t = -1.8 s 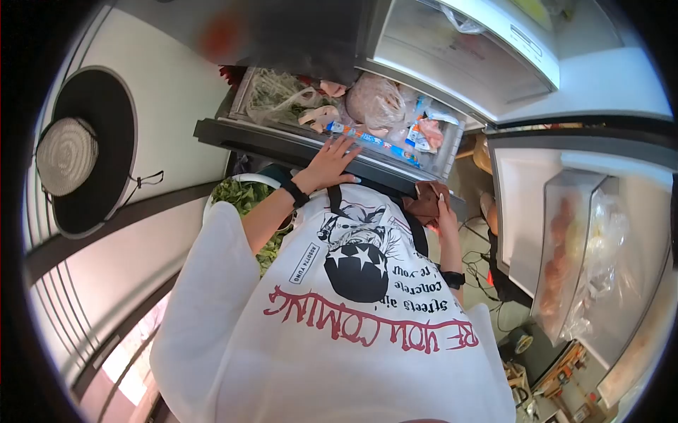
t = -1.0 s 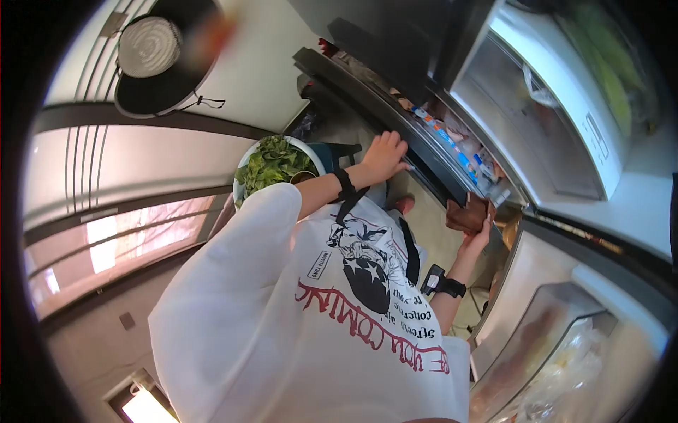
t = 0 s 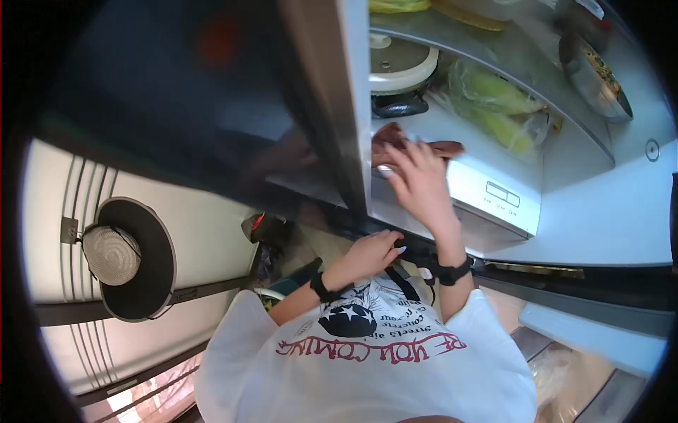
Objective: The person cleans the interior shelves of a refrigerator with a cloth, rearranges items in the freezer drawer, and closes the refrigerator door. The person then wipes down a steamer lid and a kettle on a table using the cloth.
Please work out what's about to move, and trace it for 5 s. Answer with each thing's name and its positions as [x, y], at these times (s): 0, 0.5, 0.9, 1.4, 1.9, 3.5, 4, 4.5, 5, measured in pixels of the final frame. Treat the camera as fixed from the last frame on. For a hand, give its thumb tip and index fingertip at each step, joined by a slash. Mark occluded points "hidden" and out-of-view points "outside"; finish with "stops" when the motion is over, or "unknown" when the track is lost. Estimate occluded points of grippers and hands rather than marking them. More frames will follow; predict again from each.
brown cleaning cloth: [403, 146] [423, 238] [427, 229] [399, 271] [226, 342] [222, 317] [210, 326] [208, 324] [202, 327]
frosted glass sliding panel: [138, 344] [138, 344] [138, 344] [138, 344] [138, 344] [119, 375] [126, 368] [127, 368] [142, 362]
left hand: [398, 252]/[399, 243] [436, 281]/[439, 251] [431, 246]/[431, 215] [394, 307]/[407, 295] [195, 334]/[207, 320] [109, 358]/[112, 366] [120, 356]/[122, 366] [116, 368]/[128, 380] [123, 373]/[130, 387]
right hand: [390, 172]/[393, 143] [466, 238]/[470, 221] [423, 267]/[434, 241] [423, 292]/[420, 273] [233, 343]/[236, 320] [211, 310]/[221, 301] [201, 317]/[207, 309] [202, 317]/[208, 313] [197, 325]/[203, 320]

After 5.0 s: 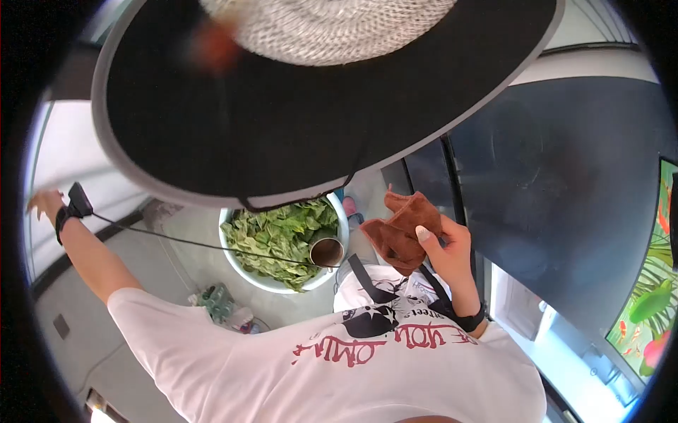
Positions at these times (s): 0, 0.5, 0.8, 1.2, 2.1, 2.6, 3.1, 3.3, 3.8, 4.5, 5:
brown cleaning cloth: [404, 232] [434, 273] [465, 332] [498, 358] [565, 339] [568, 298] [558, 312] [563, 304] [558, 315] [568, 345] [595, 342]
frosted glass sliding panel: [69, 169] [76, 233] [76, 233] [76, 233] hidden hidden hidden hidden hidden hidden hidden
right hand: [417, 228]/[419, 224] [447, 271]/[441, 259] [484, 337]/[469, 317] [510, 364]/[504, 347] [569, 345]/[572, 347] [562, 296]/[573, 294] [551, 320]/[557, 319] [554, 309]/[562, 307] [549, 317]/[557, 319] [565, 349]/[571, 350] [606, 339]/[606, 336]

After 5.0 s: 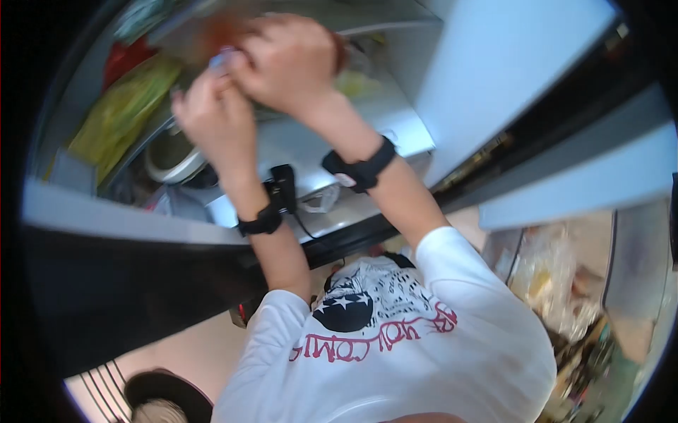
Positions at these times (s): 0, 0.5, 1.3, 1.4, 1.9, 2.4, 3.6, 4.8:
brown cleaning cloth: [291, 44] [285, 62] [345, 143] [348, 182] [434, 332] [499, 368] [577, 357] [588, 367]
left hand: [226, 71]/[225, 62] [239, 82]/[230, 60] [357, 152]/[350, 128] [358, 184]/[355, 157] [407, 321]/[443, 287] [504, 371]/[506, 358] [582, 351]/[581, 352] [607, 364]/[609, 367]
right hand: [235, 53]/[248, 43] [248, 62]/[243, 43] [341, 150]/[345, 132] [352, 175]/[354, 159] [455, 317]/[445, 316] [499, 374]/[503, 360] [576, 364]/[571, 364] [591, 362]/[590, 364]

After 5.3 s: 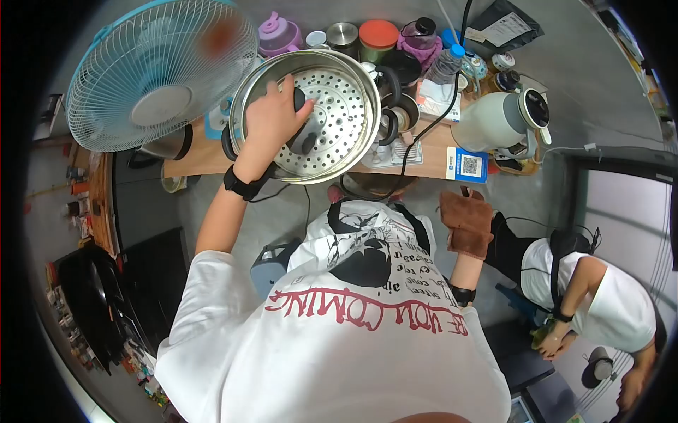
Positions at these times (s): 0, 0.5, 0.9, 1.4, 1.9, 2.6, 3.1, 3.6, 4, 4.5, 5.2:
brown cleaning cloth: [466, 222] [472, 204] [443, 90] [346, 127] [506, 173] [454, 159] [468, 170] [438, 156] [516, 200] [507, 166] [535, 143]
left hand: [311, 98]/[293, 71] [316, 99]/[304, 70] [312, 117]/[296, 87] [302, 113]/[292, 86] [303, 110]/[290, 86] [446, 190]/[456, 166] [464, 200]/[474, 168] [440, 179]/[443, 152] [445, 202]/[456, 190] [605, 212]/[661, 135] unknown
right hand: [450, 204]/[456, 192] [455, 178]/[461, 172] [398, 95]/[402, 75] [324, 120]/[315, 95] [492, 174]/[494, 160] [429, 158]/[437, 141] [449, 175]/[452, 154] [430, 149]/[426, 139] [529, 195]/[524, 182] [520, 149]/[522, 143] [525, 131]/[527, 127]

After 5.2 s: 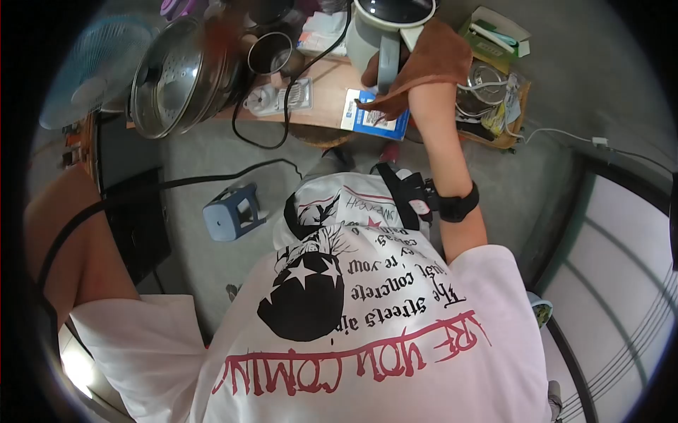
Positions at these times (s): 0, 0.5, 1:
brown cleaning cloth: [426, 70] [413, 81] [418, 82]
right hand: [397, 48]/[407, 43] [402, 47]/[413, 28] [401, 53]/[420, 30]

